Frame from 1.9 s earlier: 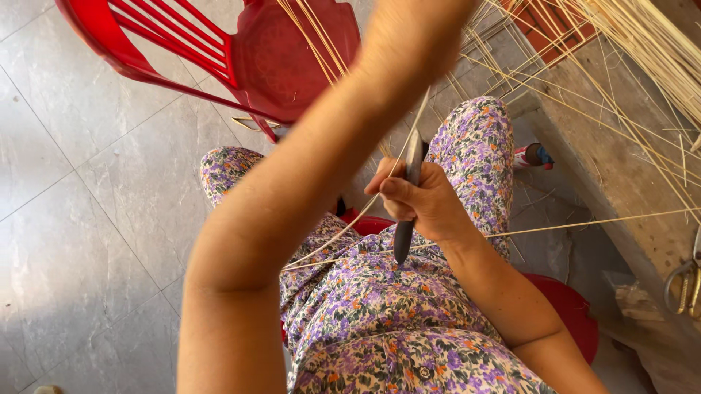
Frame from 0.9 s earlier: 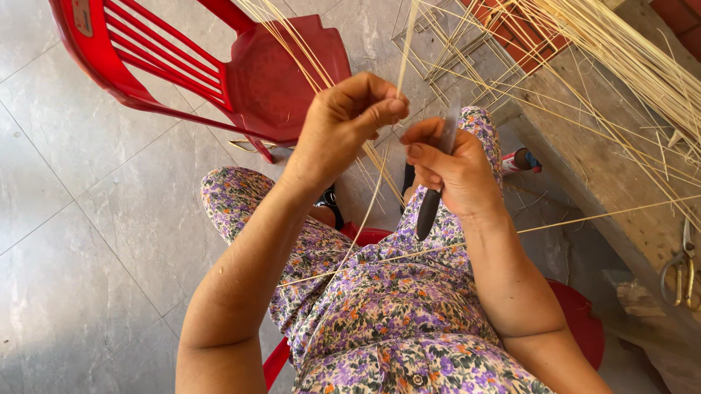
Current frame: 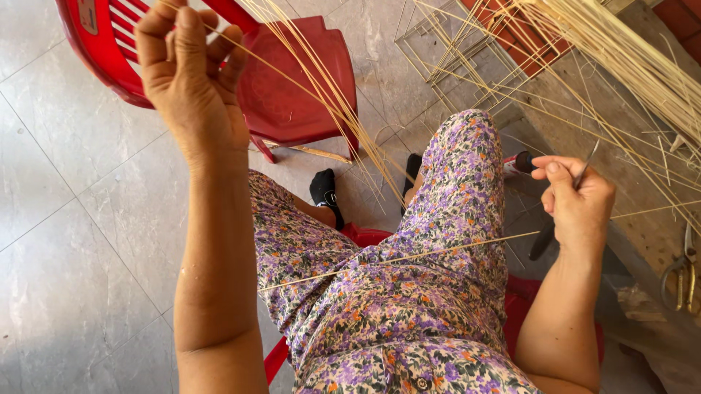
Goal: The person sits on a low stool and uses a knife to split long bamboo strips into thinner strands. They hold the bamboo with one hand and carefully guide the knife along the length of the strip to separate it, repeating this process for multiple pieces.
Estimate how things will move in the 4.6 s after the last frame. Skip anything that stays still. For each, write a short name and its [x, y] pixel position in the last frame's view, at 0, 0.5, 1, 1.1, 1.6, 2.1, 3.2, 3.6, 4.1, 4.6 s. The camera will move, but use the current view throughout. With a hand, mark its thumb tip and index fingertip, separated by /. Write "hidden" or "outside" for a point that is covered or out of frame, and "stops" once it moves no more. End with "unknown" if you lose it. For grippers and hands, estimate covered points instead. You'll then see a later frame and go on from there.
black-handled knife: [565, 199] [432, 239] [477, 208] [479, 208] [480, 195] [503, 164] [636, 309] [555, 245] [394, 231] [423, 227]
thin bamboo strip: [279, 74] [345, 123] [313, 95] [319, 100] [314, 97] [301, 105] stops
long thin bamboo strip: [504, 239] [504, 239] [504, 239] [504, 239] [504, 239] [583, 170] [452, 143] [69, 228] [185, 173] [165, 178]
left hand: [180, 15]/[179, 11] [313, 65]/[310, 51] [300, 65]/[296, 59] [306, 74]/[302, 69] [310, 87]/[303, 77] [394, 247]/[397, 238] [328, 166]/[342, 167] outside [174, 144]/[180, 134] [230, 182]/[209, 164]
right hand: [545, 164]/[536, 157] [389, 207]/[388, 213] [459, 180]/[451, 181] [465, 176]/[456, 178] [466, 170]/[463, 168] [496, 140]/[479, 146] [682, 289]/outside [537, 224]/[525, 221] [380, 242]/[379, 230] [390, 220]/[383, 214]

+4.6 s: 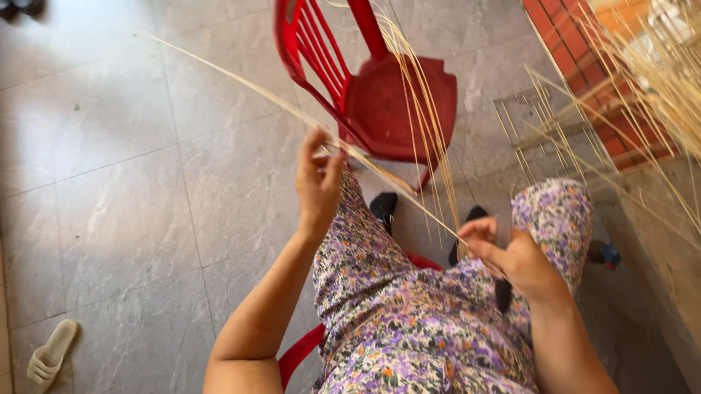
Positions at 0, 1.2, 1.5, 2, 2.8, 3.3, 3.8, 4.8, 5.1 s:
black-handled knife: [503, 260] [524, 271] [522, 276] [523, 275] [503, 264] [507, 269] [498, 271] [497, 278] [488, 287]
long thin bamboo strip: [323, 134] [401, 192] [398, 192] [401, 187] [393, 188] [404, 171] [395, 192] [378, 186] [375, 194]
left hand: [342, 159]/[331, 138] [504, 226]/[512, 209] [501, 229]/[507, 211] [495, 226]/[512, 208] [488, 218]/[512, 197] [488, 213]/[486, 199] [475, 210]/[470, 209] [470, 214]/[464, 209] [476, 213]/[470, 205]
right hand: [472, 243]/[464, 236] [538, 253]/[517, 208] [537, 254]/[511, 214] [534, 255]/[508, 216] [504, 245]/[501, 212] [524, 237]/[504, 204] [513, 240]/[487, 210] [496, 245]/[472, 215] [476, 237]/[455, 220]

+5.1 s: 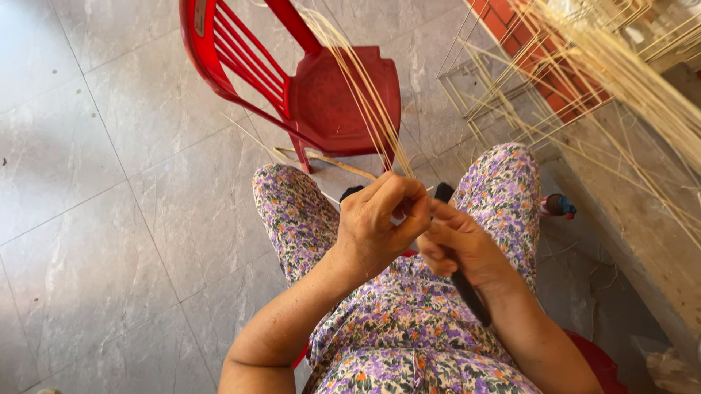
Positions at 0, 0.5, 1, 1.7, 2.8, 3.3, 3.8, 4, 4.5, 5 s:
black-handled knife: [455, 268] [461, 270] [448, 260] [455, 252] [486, 228] [484, 233] [471, 230] [476, 210] [483, 126] [447, 146]
long thin bamboo strip: [331, 197] [384, 193] [482, 180] [490, 151] [478, 181] [475, 192] [465, 186] [466, 169] [469, 145] [427, 161]
left hand: [425, 200]/[417, 194] [434, 209]/[447, 185] [518, 195]/[519, 155] [484, 157]/[479, 150] [447, 186]/[453, 175] [448, 197]/[451, 191] [437, 194]/[437, 190] [447, 167]/[449, 159] [467, 172]/[445, 169] [423, 168]/[425, 178]
right hand: [435, 222]/[414, 209] [442, 218]/[423, 213] [432, 196]/[420, 206] [435, 191]/[436, 208] [500, 195]/[469, 172] [496, 202]/[472, 181] [478, 193]/[457, 175] [492, 182]/[473, 164] [470, 137]/[493, 111] [433, 154]/[443, 127]

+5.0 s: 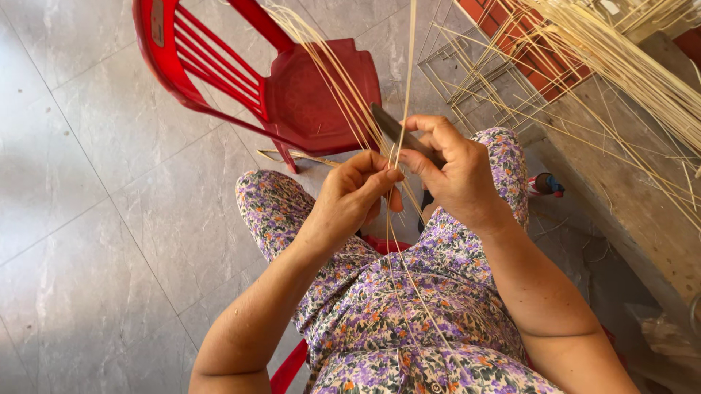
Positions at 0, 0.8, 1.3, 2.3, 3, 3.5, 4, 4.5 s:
black-handled knife: [414, 142] [428, 145] [425, 170] [484, 164] [468, 174] [463, 176] [451, 182] [456, 182]
long thin bamboo strip: [395, 159] [407, 157] [407, 179] [439, 182] [434, 167] [441, 160] [430, 162] [435, 164]
left hand: [392, 166]/[396, 176] [401, 167]/[393, 176] [391, 189]/[397, 205] [369, 239]/[376, 249] [583, 360]/[630, 326] [465, 259]/[492, 221] [575, 339]/[632, 332] [572, 319]/[629, 325]
right hand: [401, 151]/[408, 123] [418, 154]/[425, 131] [420, 181]/[419, 158] [473, 140]/[473, 120] [454, 153]/[457, 133] [448, 157]/[450, 141] [438, 162]/[439, 144] [442, 165]/[442, 148]

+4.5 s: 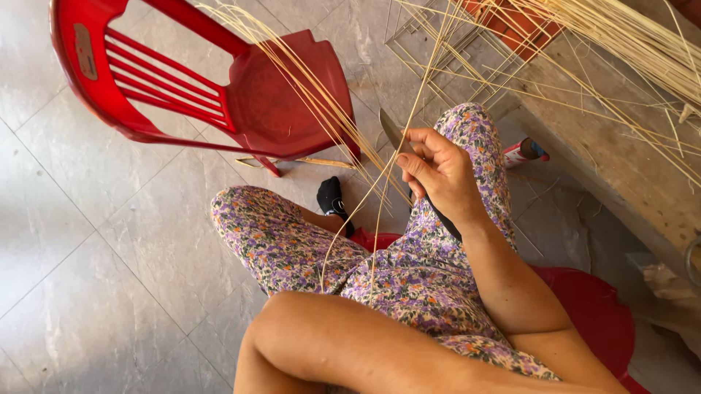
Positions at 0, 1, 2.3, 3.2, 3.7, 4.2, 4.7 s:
black-handled knife: [418, 173] [398, 150] [399, 150] [387, 162] [441, 158] [436, 159] [478, 143]
long thin bamboo strip: [394, 159] [374, 179] [369, 177] [368, 172] [388, 173] [392, 165] [396, 173]
left hand: [546, 302]/[599, 303] [346, 220]/[359, 220] [342, 221]/[352, 223] [355, 198]/[365, 194] [324, 247]/[329, 229] [352, 215]/[363, 208] [316, 251]/[328, 244]
right hand: [401, 160]/[399, 141] [391, 166]/[387, 145] [395, 156]/[392, 134] [383, 172]/[380, 150] [424, 139]/[424, 116] [417, 146]/[415, 124] [460, 119]/[459, 103]

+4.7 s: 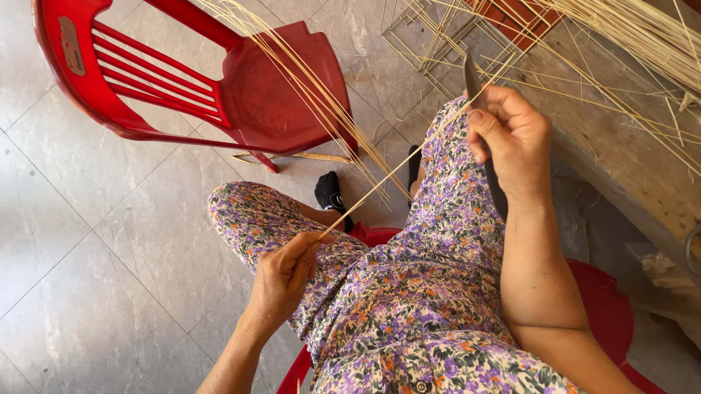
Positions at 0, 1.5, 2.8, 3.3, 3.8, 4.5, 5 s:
black-handled knife: [485, 137] [424, 183] [376, 135] [384, 144] [342, 140] [344, 166] [382, 167]
long thin bamboo strip: [400, 166] [388, 177] [338, 111] [337, 93] [321, 108] [285, 116] [294, 103]
left hand: [317, 245]/[329, 238] [375, 202]/[383, 194] outside [285, 3]/outside [315, 108]/[321, 100] [294, 121]/[296, 113] [310, 130]/[305, 120]
right hand: [468, 112]/[467, 95] [402, 155]/[392, 159] [349, 112]/[328, 111] [350, 114]/[343, 122] [335, 146]/[346, 154] [343, 172]/[354, 175] [354, 134]/[345, 136]

